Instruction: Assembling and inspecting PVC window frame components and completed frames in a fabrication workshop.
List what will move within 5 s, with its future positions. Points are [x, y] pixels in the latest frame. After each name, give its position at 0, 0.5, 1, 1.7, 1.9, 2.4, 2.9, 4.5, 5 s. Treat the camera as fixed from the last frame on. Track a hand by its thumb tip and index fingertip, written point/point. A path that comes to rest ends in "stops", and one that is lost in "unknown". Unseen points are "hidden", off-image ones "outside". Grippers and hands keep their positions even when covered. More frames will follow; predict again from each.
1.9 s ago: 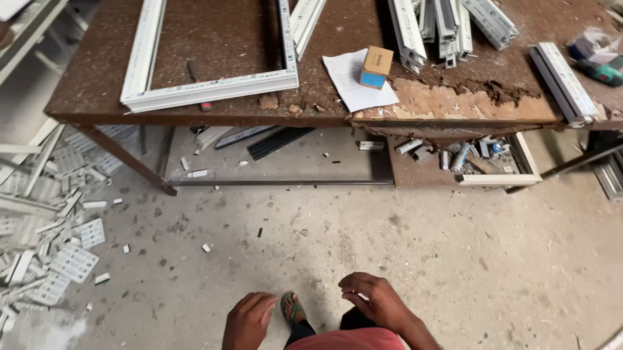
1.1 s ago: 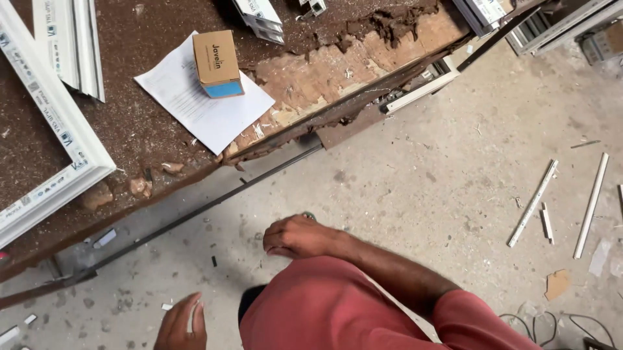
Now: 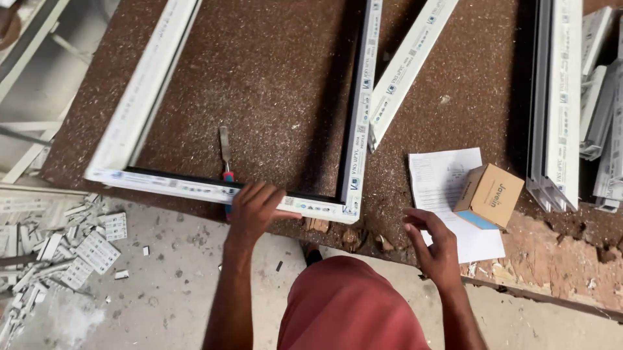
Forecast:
assembled white PVC window frame: [255, 87] [252, 68] [246, 59] stops
long mitred white PVC profiles: [557, 97] [557, 97] [557, 97] [557, 97] [557, 97] [563, 43] [579, 25] [450, 11] [484, 43]
left hand: [296, 213]/[280, 192] [272, 180]/[257, 153] [229, 195]/[212, 189] [251, 189]/[236, 182] [389, 190]/[376, 174] [519, 142]/[503, 133] [548, 123]/[522, 112] unknown
right hand: [406, 222]/[408, 207] [386, 216]/[385, 202] [384, 230]/[383, 221] [493, 287]/[496, 277] [566, 262]/[571, 252] [541, 156]/[535, 165] [564, 130]/[540, 136] [410, 70]/[424, 70] [615, 105]/[614, 81]

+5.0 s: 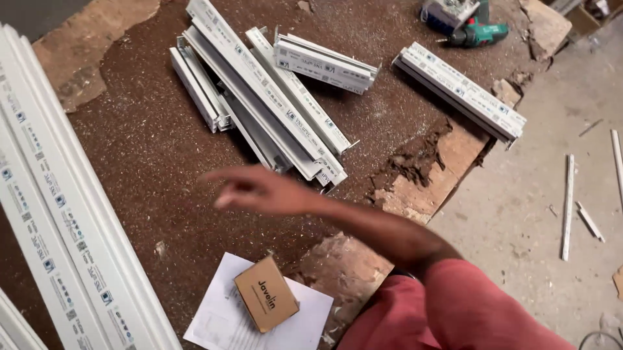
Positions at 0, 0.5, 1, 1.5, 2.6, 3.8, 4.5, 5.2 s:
medium white PVC profile: [460, 92] [460, 83] [429, 87] [362, 147] [278, 92] [294, 89] [328, 64] outside
longer white PVC profile with end brackets: [268, 92] [268, 92] [268, 92] [268, 92] [268, 92] [305, 73] [340, 48] outside
medium white PVC profile: [300, 92] [300, 92] [300, 92] [300, 92] [299, 82] [326, 77] [363, 49] outside
short wide white PVC profile: [325, 63] [325, 63] [325, 63] [325, 63] [325, 63] [353, 45] [393, 12] outside
short white PVC profile: [200, 87] [200, 87] [200, 87] [200, 87] [200, 87] [257, 51] outside outside
short white PVC profile: [253, 134] [253, 134] [253, 134] [253, 134] [254, 135] [294, 137] [326, 110] [322, 11]
right hand: [222, 199]/[204, 175] [461, 107]/[474, 72] [444, 109]/[432, 74] [400, 162]/[377, 115] [334, 101]/[317, 72] [383, 75]/[375, 55] [405, 8]/outside outside

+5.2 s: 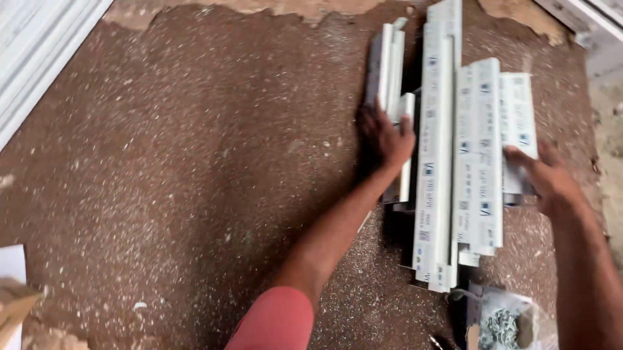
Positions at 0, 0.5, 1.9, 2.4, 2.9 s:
printed paper sheet: [12, 277] [12, 277] outside outside outside
small Javelin cardboard box: [15, 306] [15, 306] [94, 277] [133, 269] [68, 251]
medium white PVC profile: [434, 163] [449, 130] hidden hidden hidden
longer white PVC profile with end brackets: [448, 136] [438, 167] stops
short white PVC profile: [386, 70] [374, 83] stops
short white PVC profile: [402, 151] [388, 157] stops
left hand: [404, 117]/[370, 99] [226, 272]/[222, 250] outside outside outside
right hand: [506, 154]/[513, 145] [506, 157]/[508, 149] [47, 338]/[25, 276] [89, 313]/[79, 261] [27, 300]/outside

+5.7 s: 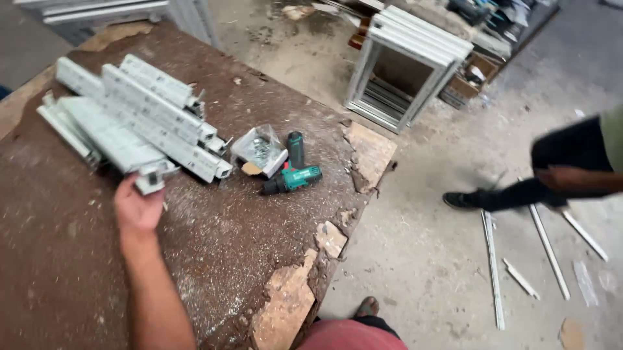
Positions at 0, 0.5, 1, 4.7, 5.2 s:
medium white PVC profile: [117, 141] [74, 200] hidden outside outside
left hand: [133, 174]/[139, 159] [83, 244]/[103, 239] unknown

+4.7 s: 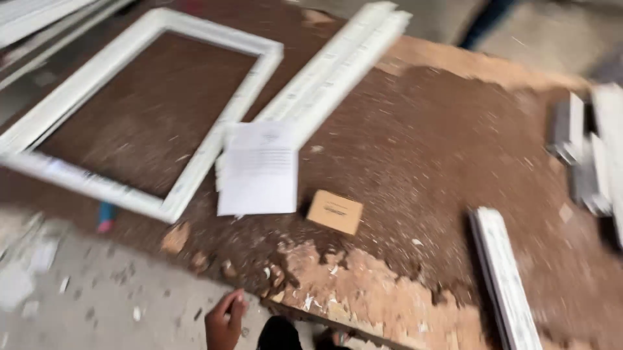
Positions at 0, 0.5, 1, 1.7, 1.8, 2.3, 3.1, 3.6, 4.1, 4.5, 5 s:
medium white PVC profile: [506, 282] [506, 282] [555, 309] [523, 124] [534, 122] [534, 122] [534, 122] [534, 122] [546, 115] [544, 120] outside
longer white PVC profile with end brackets: [611, 146] [611, 146] [611, 146] [611, 146] [611, 146] outside outside outside [422, 208] [414, 205] [440, 223]
left hand: [241, 311]/[244, 299] [284, 274]/[290, 261] [409, 295]/[411, 291] [525, 323]/[514, 304] [490, 313]/[491, 305] [476, 309]/[475, 304] [519, 274]/[523, 272] [526, 241]/[513, 239] [433, 228]/[419, 229] [429, 244]/[404, 238] [457, 237]/[438, 230]

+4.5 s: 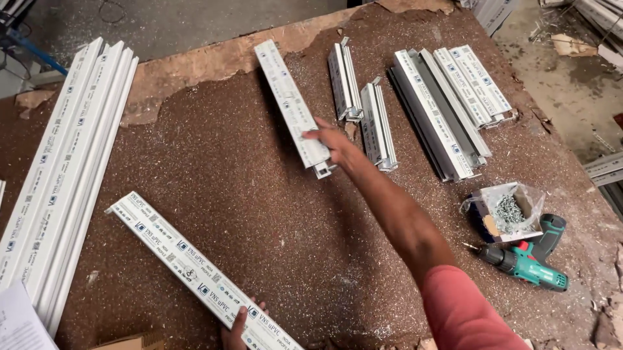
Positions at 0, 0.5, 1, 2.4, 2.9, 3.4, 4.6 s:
small Javelin cardboard box: [127, 344] [127, 344] [127, 344] outside outside outside outside
medium white PVC profile: [293, 105] [415, 111] [374, 190] hidden hidden hidden hidden
longer white PVC profile with end brackets: [204, 280] [235, 286] [274, 261] hidden hidden [191, 269] [191, 269]
left hand: [244, 307]/[234, 300] [249, 301]/[245, 289] [248, 344]/[234, 309] outside outside outside outside
right hand: [304, 136]/[310, 116] [429, 154]/[435, 116] [294, 324]/[285, 273] unknown

